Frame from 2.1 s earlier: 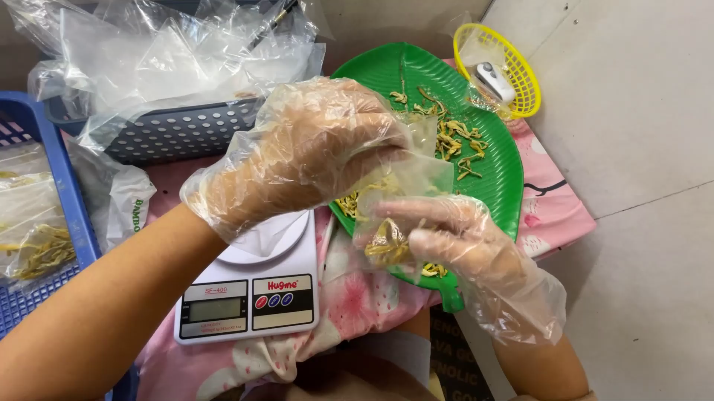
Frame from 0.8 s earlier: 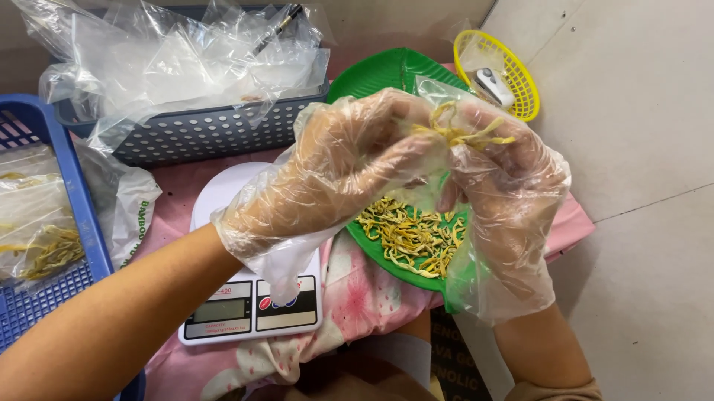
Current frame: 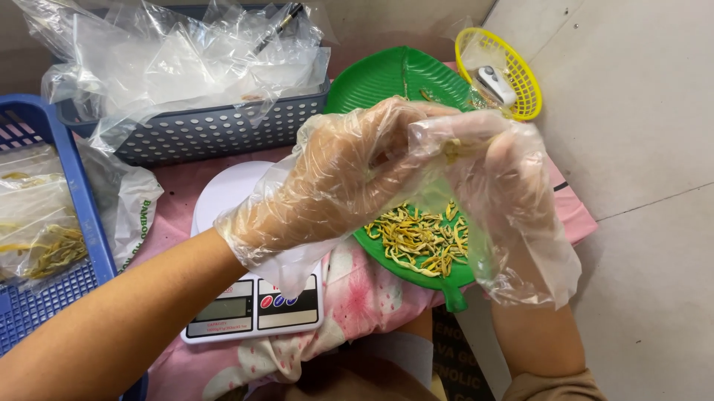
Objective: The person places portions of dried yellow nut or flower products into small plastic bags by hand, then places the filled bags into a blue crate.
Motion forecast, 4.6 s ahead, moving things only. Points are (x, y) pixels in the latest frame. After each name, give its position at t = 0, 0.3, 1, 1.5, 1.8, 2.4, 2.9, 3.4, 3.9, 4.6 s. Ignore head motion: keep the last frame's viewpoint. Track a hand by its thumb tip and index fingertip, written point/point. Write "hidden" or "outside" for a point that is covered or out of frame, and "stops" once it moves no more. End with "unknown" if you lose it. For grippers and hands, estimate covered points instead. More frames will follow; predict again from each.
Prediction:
small clear plastic bag of dried yellow strips: (452, 150) (445, 155) (423, 157) (419, 148) (438, 124) (441, 131) (441, 125) (443, 135) (438, 139) (429, 149)
left hand: (430, 151)/(448, 120) (424, 143)/(452, 136) (414, 109)/(387, 132) (397, 101)/(391, 119) (430, 131)/(406, 110) (427, 143)/(418, 117) (424, 146)/(403, 136) (427, 147)/(393, 156) (423, 144)/(404, 153) (428, 155)/(402, 160)
right hand: (508, 140)/(417, 135) (503, 157)/(407, 131) (452, 135)/(418, 116) (437, 172)/(444, 114) (428, 161)/(458, 106) (452, 152)/(440, 139) (441, 143)/(453, 160) (467, 137)/(450, 146) (437, 153)/(430, 139) (484, 101)/(444, 80)

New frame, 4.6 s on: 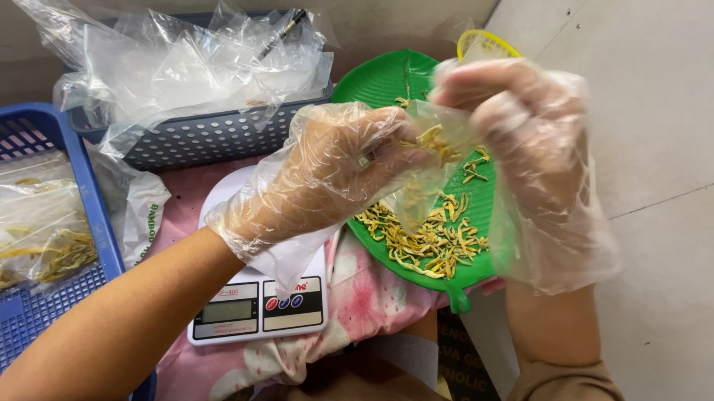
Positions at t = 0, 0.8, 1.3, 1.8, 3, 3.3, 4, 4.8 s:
small clear plastic bag of dried yellow strips: (430, 150) (436, 139) (429, 133) (426, 144) (426, 156) (406, 168) (418, 139) (414, 195)
left hand: (429, 156)/(403, 162) (424, 142)/(398, 159) (416, 135)/(393, 157) (412, 136)/(391, 148) (408, 119)/(406, 125) (401, 114)/(398, 125) (391, 92)/(383, 87) (397, 119)/(465, 182)
right hand: (483, 103)/(444, 82) (525, 77)/(505, 110) (433, 147)/(436, 136) (433, 154)/(437, 149) (405, 165)/(404, 157) (435, 140)/(420, 142) (421, 138)/(417, 134) (396, 189)/(433, 167)

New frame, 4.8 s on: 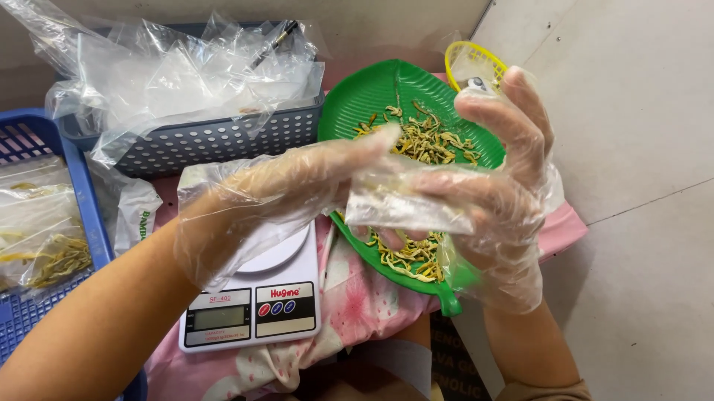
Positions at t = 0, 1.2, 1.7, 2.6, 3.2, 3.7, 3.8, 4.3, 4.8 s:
small clear plastic bag of dried yellow strips: (404, 198) (416, 165) (414, 161) (417, 153) (418, 152) (410, 160) (409, 159) (415, 160) (423, 171)
left hand: (386, 126)/(453, 186) (401, 185)/(436, 134) (386, 191)/(443, 146) (414, 179)/(443, 128) (415, 181)/(423, 120) (401, 159)/(426, 122) (398, 154)/(426, 121) (382, 111)/(400, 126) (396, 187)/(428, 125)
right hand: (386, 192)/(420, 171) (431, 166)/(435, 185) (429, 163)/(435, 179) (431, 162)/(439, 185) (416, 159)/(404, 160) (424, 154)/(427, 168) (426, 153)/(426, 167) (424, 171)/(419, 169) (440, 172)/(429, 157)

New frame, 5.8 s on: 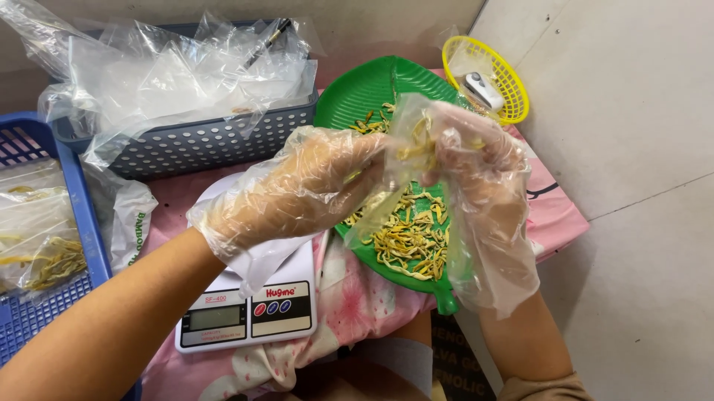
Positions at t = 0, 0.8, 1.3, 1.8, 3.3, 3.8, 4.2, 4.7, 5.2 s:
small clear plastic bag of dried yellow strips: (415, 150) (421, 141) (419, 152) (403, 173) (397, 167) (410, 144) (411, 134) (401, 148) (405, 140)
left hand: (384, 167)/(370, 180) (407, 180)/(404, 190) (400, 176)/(370, 202) (406, 187)/(369, 187) (385, 154)/(402, 145) (388, 150)/(414, 96) (389, 165)/(410, 89) (399, 188)/(419, 99) (390, 167)/(390, 81)
right hand: (445, 144)/(434, 112) (439, 136)/(445, 109) (459, 146)/(468, 101) (415, 157)/(419, 158) (395, 177)/(397, 170) (414, 158)/(405, 141) (418, 144)/(423, 152) (411, 161)/(405, 130) (417, 156)/(421, 152)

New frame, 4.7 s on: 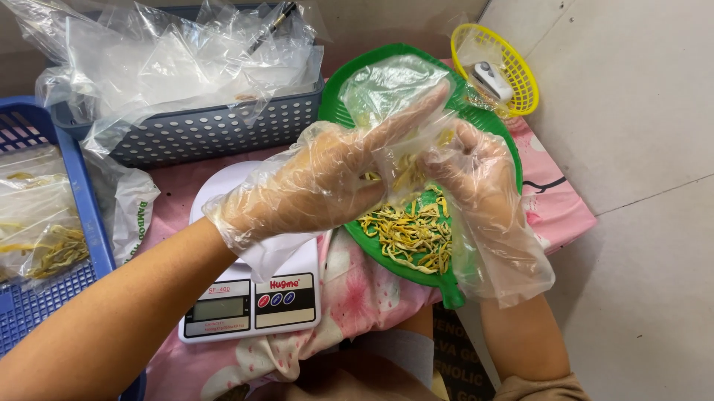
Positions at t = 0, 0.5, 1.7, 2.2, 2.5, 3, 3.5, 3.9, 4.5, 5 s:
small clear plastic bag of dried yellow strips: (411, 139) (415, 130) (443, 125) (415, 169) (409, 172) (411, 153) (415, 160) (412, 149) (442, 111) (401, 176)
left hand: (408, 180)/(432, 87) (399, 159)/(401, 69) (424, 160)/(414, 65) (428, 208)/(452, 108) (424, 200)/(444, 136) (407, 165)/(388, 177) (400, 179)/(367, 176) (403, 161)/(383, 171) (394, 125)/(382, 135) (394, 148)/(445, 176)
right hand: (422, 153)/(414, 120) (427, 148)/(430, 143) (444, 193)/(450, 182) (456, 163)/(426, 127) (419, 171)/(412, 172) (414, 152)/(416, 143) (426, 152)/(420, 144) (420, 145)/(424, 131) (456, 120)/(477, 112) (431, 189)/(435, 188)

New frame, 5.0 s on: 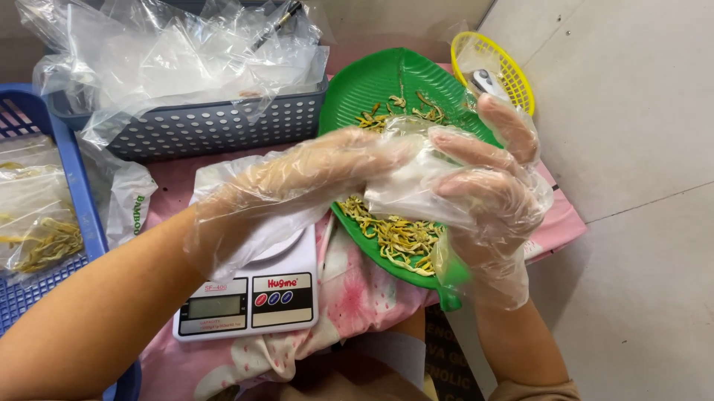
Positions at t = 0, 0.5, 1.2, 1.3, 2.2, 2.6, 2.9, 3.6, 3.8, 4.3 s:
small clear plastic bag of dried yellow strips: (411, 178) (417, 166) (399, 152) (383, 158) outside outside outside outside outside outside
left hand: (409, 151)/(453, 180) (397, 156)/(439, 139) (389, 156)/(371, 177) (366, 160)/(346, 178) outside outside outside outside outside outside
right hand: (439, 192)/(442, 192) (428, 166)/(436, 160) (421, 134)/(414, 119) (409, 139)/(411, 151) outside outside (15, 238)/(5, 246) (9, 238)/(8, 216) (41, 256)/(27, 225) (51, 285)/outside

